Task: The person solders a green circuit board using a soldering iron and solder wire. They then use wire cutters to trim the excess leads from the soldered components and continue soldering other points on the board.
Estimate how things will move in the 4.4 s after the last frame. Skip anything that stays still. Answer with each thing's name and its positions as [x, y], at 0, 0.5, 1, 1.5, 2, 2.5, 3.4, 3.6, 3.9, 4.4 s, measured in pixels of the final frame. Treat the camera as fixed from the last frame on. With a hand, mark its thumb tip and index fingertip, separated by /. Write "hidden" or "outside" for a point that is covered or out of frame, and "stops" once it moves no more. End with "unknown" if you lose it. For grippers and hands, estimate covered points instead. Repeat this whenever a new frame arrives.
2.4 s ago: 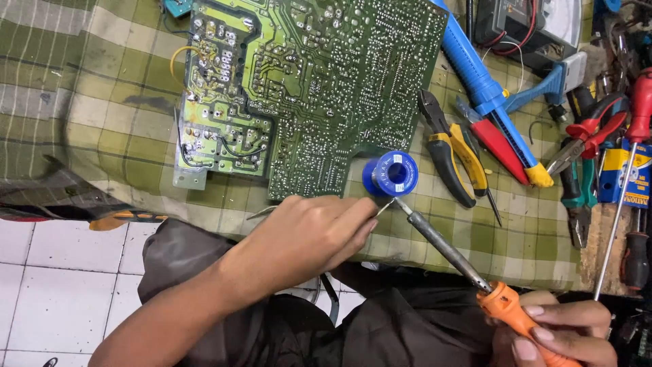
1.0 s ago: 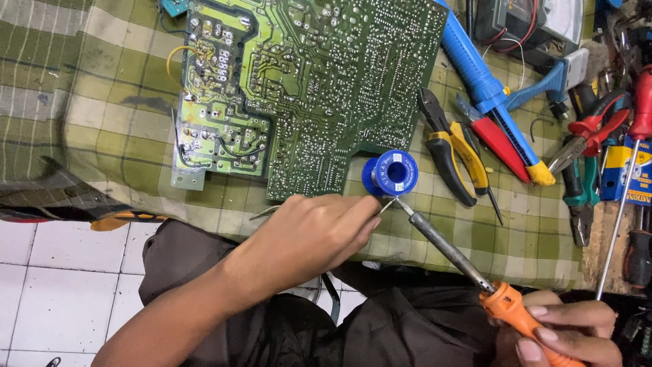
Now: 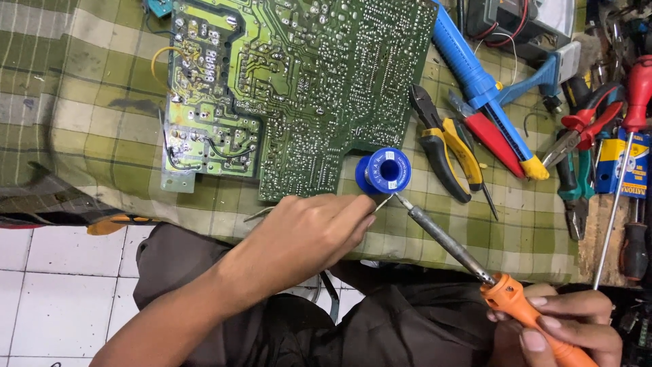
orange-handled soldering iron: [503, 293] [527, 288] [548, 289] [527, 295] [514, 294] [517, 293] [515, 295] [516, 294] [525, 297] [516, 298]
short grey jumper wire: [379, 206] [372, 203] [372, 203] [347, 201] [348, 210] stops
left hand: [367, 219]/[352, 222] [360, 210]/[345, 216] [361, 214]/[356, 214] [366, 201]/[366, 209] [372, 209]/[369, 219] [372, 209]/[369, 222] [371, 208]/[371, 219] [373, 209]/[373, 221] [371, 206]/[371, 218] [369, 206]/[374, 214]
right hand: [533, 326]/[544, 327] [558, 326]/[572, 325] [587, 328]/[593, 324] [565, 332]/[573, 328] [556, 330]/[563, 328] [553, 329]/[563, 328] [556, 332]/[565, 327] [556, 328]/[566, 327] [565, 334]/[573, 329] [556, 335]/[565, 330]

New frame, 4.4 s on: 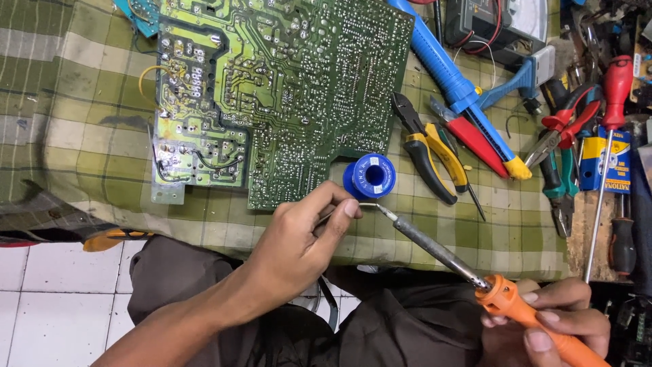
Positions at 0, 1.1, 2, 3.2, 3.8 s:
orange-handled soldering iron: [497, 295] [513, 283] hidden [365, 112] [361, 112]
short grey jumper wire: [328, 214] [239, 161] [140, 63] [151, 74] [142, 77]
left hand: [351, 211]/[357, 218] [260, 157]/[254, 150] [187, 69]/[181, 71] [179, 80]/[163, 59] [171, 78]/[155, 60]
right hand: [535, 330]/[544, 324] [554, 307]/[563, 309] unknown

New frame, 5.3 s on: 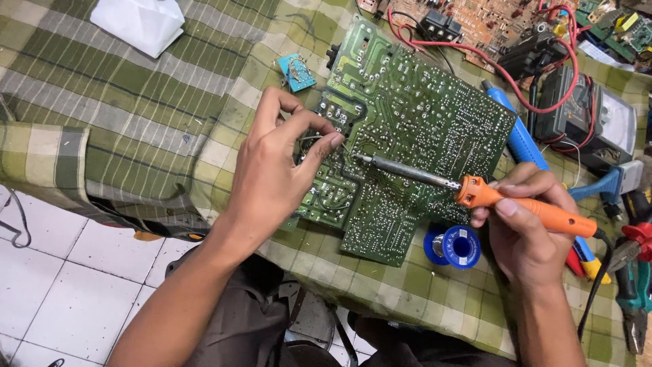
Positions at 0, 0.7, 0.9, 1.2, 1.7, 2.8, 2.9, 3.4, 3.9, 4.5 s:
short grey jumper wire: [312, 138] [308, 137] [310, 137] [309, 136] [308, 137] [314, 138] [314, 138] [316, 142] [320, 148] [321, 147]
left hand: [337, 143]/[328, 127] [334, 139]/[327, 128] [335, 141]/[328, 127] [334, 138]/[326, 128] [335, 139]/[326, 128] [336, 137]/[322, 126] [335, 137]/[321, 127] [326, 144]/[322, 130] [314, 147]/[321, 136] [320, 151]/[323, 135]

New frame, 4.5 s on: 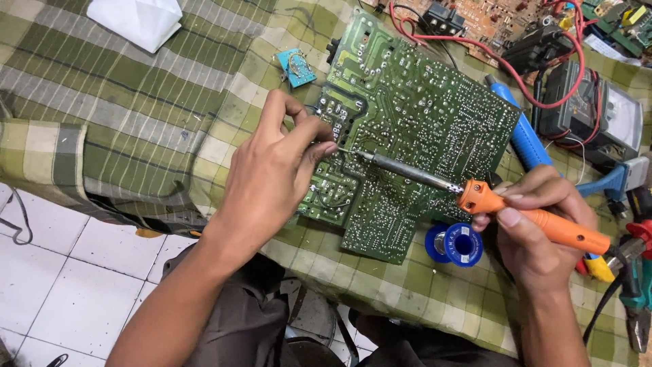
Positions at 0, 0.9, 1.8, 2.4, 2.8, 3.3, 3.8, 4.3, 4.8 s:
short grey jumper wire: [321, 145] [345, 164] [361, 170] [365, 168] [372, 175] [375, 175] [378, 174] [380, 175] [393, 183]
left hand: [320, 149]/[322, 132] [344, 167]/[337, 161] [363, 176]/[355, 166] [326, 206]/[359, 169] [333, 219]/[371, 180] [359, 219]/[381, 205] [363, 228]/[386, 208] [366, 225]/[387, 216] [402, 231]/[410, 221]

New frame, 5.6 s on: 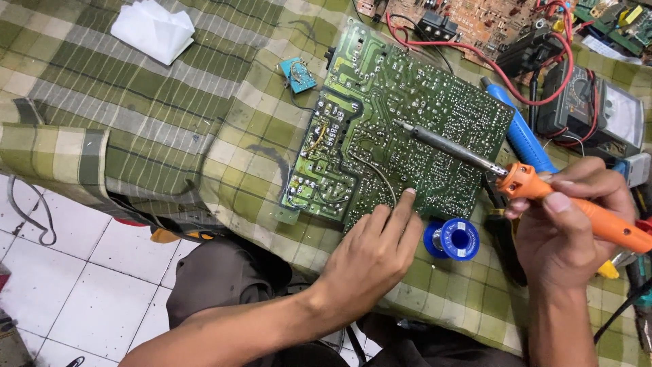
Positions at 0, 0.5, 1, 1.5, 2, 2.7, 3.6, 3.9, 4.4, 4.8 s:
orange-handled soldering iron: [520, 182] [519, 182] [519, 182] [519, 182] [520, 182] [538, 182] [567, 182] outside outside outside
short grey jumper wire: [381, 175] [380, 177] [380, 177] [380, 177] [380, 177] [380, 177] [346, 158] [348, 152] [351, 144] [358, 142]
left hand: [395, 224]/[409, 219] [392, 230]/[410, 223] [401, 233]/[412, 234] [401, 233]/[412, 233] [400, 233]/[414, 234] [384, 233]/[420, 226] [323, 170]/[344, 159] [340, 164]/[336, 147] [366, 149]/[362, 144] [377, 155]/[373, 139]
right hand: [553, 196]/[564, 196] [553, 197]/[563, 197] [552, 197]/[564, 195] [552, 196]/[564, 196] [553, 195]/[564, 197] [571, 196]/[580, 196] [592, 194]/[603, 195] outside outside outside

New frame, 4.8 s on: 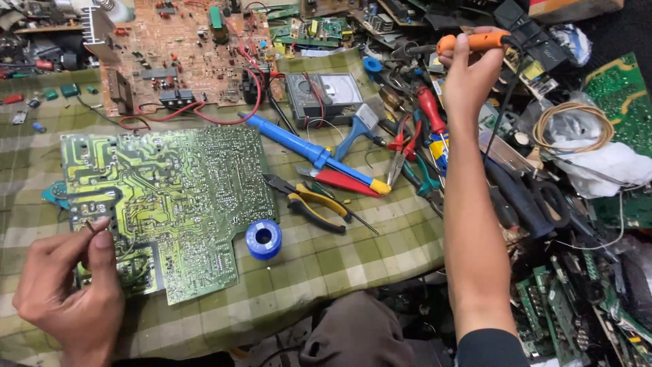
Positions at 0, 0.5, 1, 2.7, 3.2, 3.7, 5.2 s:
orange-handled soldering iron: [448, 46] [414, 51] [403, 70] [403, 70] [403, 70] [403, 70] hidden
short grey jumper wire: [100, 226] [103, 220] [96, 224] [99, 219] [94, 227] [41, 247] [60, 209]
left hand: [104, 229]/[94, 220] [105, 228]/[103, 218] [93, 233]/[98, 226] [84, 241]/[92, 232] [80, 249]/[88, 239] [26, 276]/[56, 251] [39, 226]/[47, 218]
right hand: [466, 37]/[475, 35] [424, 47]/[429, 45] [453, 299]/[471, 296] unknown

